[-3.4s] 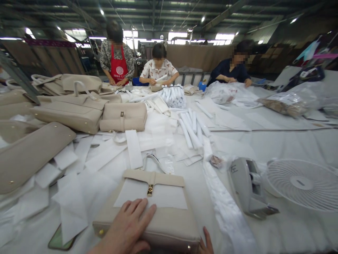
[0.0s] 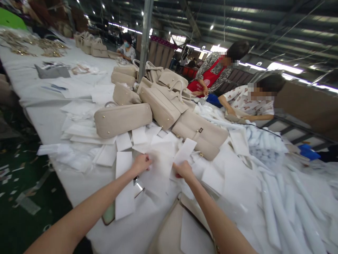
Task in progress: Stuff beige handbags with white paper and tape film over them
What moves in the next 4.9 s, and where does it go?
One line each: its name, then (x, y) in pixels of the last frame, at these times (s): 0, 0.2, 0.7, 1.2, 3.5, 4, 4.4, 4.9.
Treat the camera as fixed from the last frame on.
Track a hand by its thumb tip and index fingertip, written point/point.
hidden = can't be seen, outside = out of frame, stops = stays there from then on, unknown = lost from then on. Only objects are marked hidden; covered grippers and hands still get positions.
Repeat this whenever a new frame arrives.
beige handbag with gold clasp: (185, 229) (185, 229) (185, 229) (185, 229) (185, 229) (185, 229) (185, 229) outside
folded white paper strip: (184, 154) (183, 148) (178, 151) (173, 165) (172, 169) stops
folded white paper strip: (125, 185) (125, 185) (125, 185) (124, 195) (135, 189) stops
thin white paper sheet: (160, 161) (160, 152) (148, 151) (153, 155) hidden hidden hidden hidden
left hand: (152, 161)/(149, 163) (154, 150)/(152, 151) (146, 146)/(144, 145) (124, 179)/(115, 163) outside outside/(191, 252) (146, 220)/(150, 194) (151, 224)/(158, 215)
right hand: (171, 162)/(180, 165) (167, 153)/(175, 159) (168, 152)/(173, 164) (171, 169)/(174, 184) outside outside outside outside

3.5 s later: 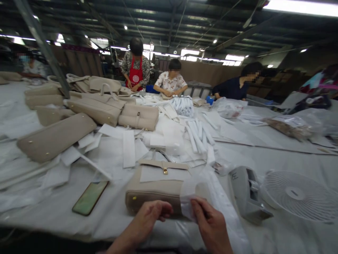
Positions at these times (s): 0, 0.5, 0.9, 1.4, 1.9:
beige handbag with gold clasp: (160, 187) (160, 187) (160, 187) (174, 183) (174, 184)
clear film strip: (191, 195) (134, 196) (94, 228) hidden hidden
left hand: (159, 200)/(169, 208) (127, 168)/(128, 165) (100, 171)/(101, 161) (114, 178)/(119, 172) (124, 185)/(129, 184)
right hand: (194, 200)/(189, 200) (138, 231)/(133, 222) outside (137, 201)/(135, 197) (138, 193)/(136, 196)

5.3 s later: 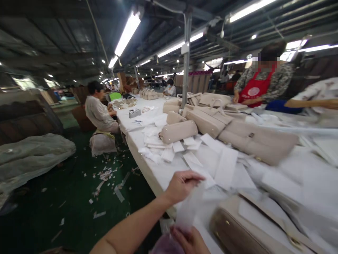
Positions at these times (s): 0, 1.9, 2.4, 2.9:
beige handbag with gold clasp: (259, 229) outside outside outside
left hand: (200, 183)/(205, 181) (272, 205)/(261, 208) (254, 204)/(259, 205) (248, 198)/(251, 190)

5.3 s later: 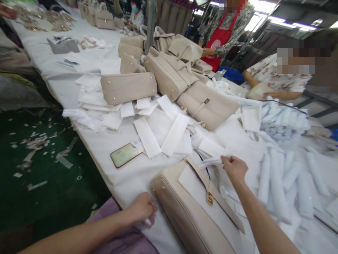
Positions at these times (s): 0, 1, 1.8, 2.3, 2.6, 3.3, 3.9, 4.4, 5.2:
beige handbag with gold clasp: (196, 208) (199, 219) (200, 225) (201, 224) (195, 216) (197, 216) (196, 208) (191, 218) (195, 210)
left hand: (161, 209)/(156, 213) (162, 194)/(161, 168) (164, 207)/(165, 177) (177, 226)/(193, 223) (193, 232)/(201, 230) (192, 227)/(211, 235) (171, 198)/(186, 201) (163, 206)/(182, 207) (178, 217)/(193, 215)
right hand: (224, 156)/(226, 164) outside outside outside outside/(219, 248) outside/(210, 235) outside/(210, 227) outside/(207, 241) (198, 236)/(195, 218)

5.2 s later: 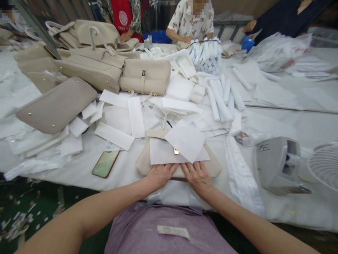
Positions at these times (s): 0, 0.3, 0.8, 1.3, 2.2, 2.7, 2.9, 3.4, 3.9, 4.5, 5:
beige handbag with gold clasp: (178, 157) (174, 158) (176, 159) (175, 160) (176, 164) (179, 166) (178, 164) (180, 164) (178, 164) (178, 160) (174, 157)
left hand: (170, 170)/(179, 161) (157, 173)/(174, 161) (140, 164)/(156, 161) (143, 167)/(158, 160) (182, 167)/(199, 164) (182, 169)/(202, 167) (184, 172)/(204, 170) (184, 174)/(204, 172) (192, 182)/(198, 180) (152, 175)/(150, 157) (137, 169)/(147, 159)
right hand: (187, 170)/(181, 161) (206, 171)/(191, 161) (219, 174)/(202, 161) (215, 172)/(211, 165) (222, 166)/(213, 163) (225, 172)/(218, 171) (225, 172)/(219, 173) (228, 173)/(222, 169) (226, 174)/(221, 162) (213, 166)/(200, 157) (211, 166)/(197, 158)

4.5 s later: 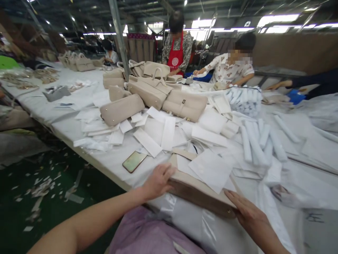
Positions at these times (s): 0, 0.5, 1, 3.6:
left hand: (174, 186)/(177, 168) (159, 176)/(170, 171) (178, 186)/(195, 180) (171, 163)/(172, 156)

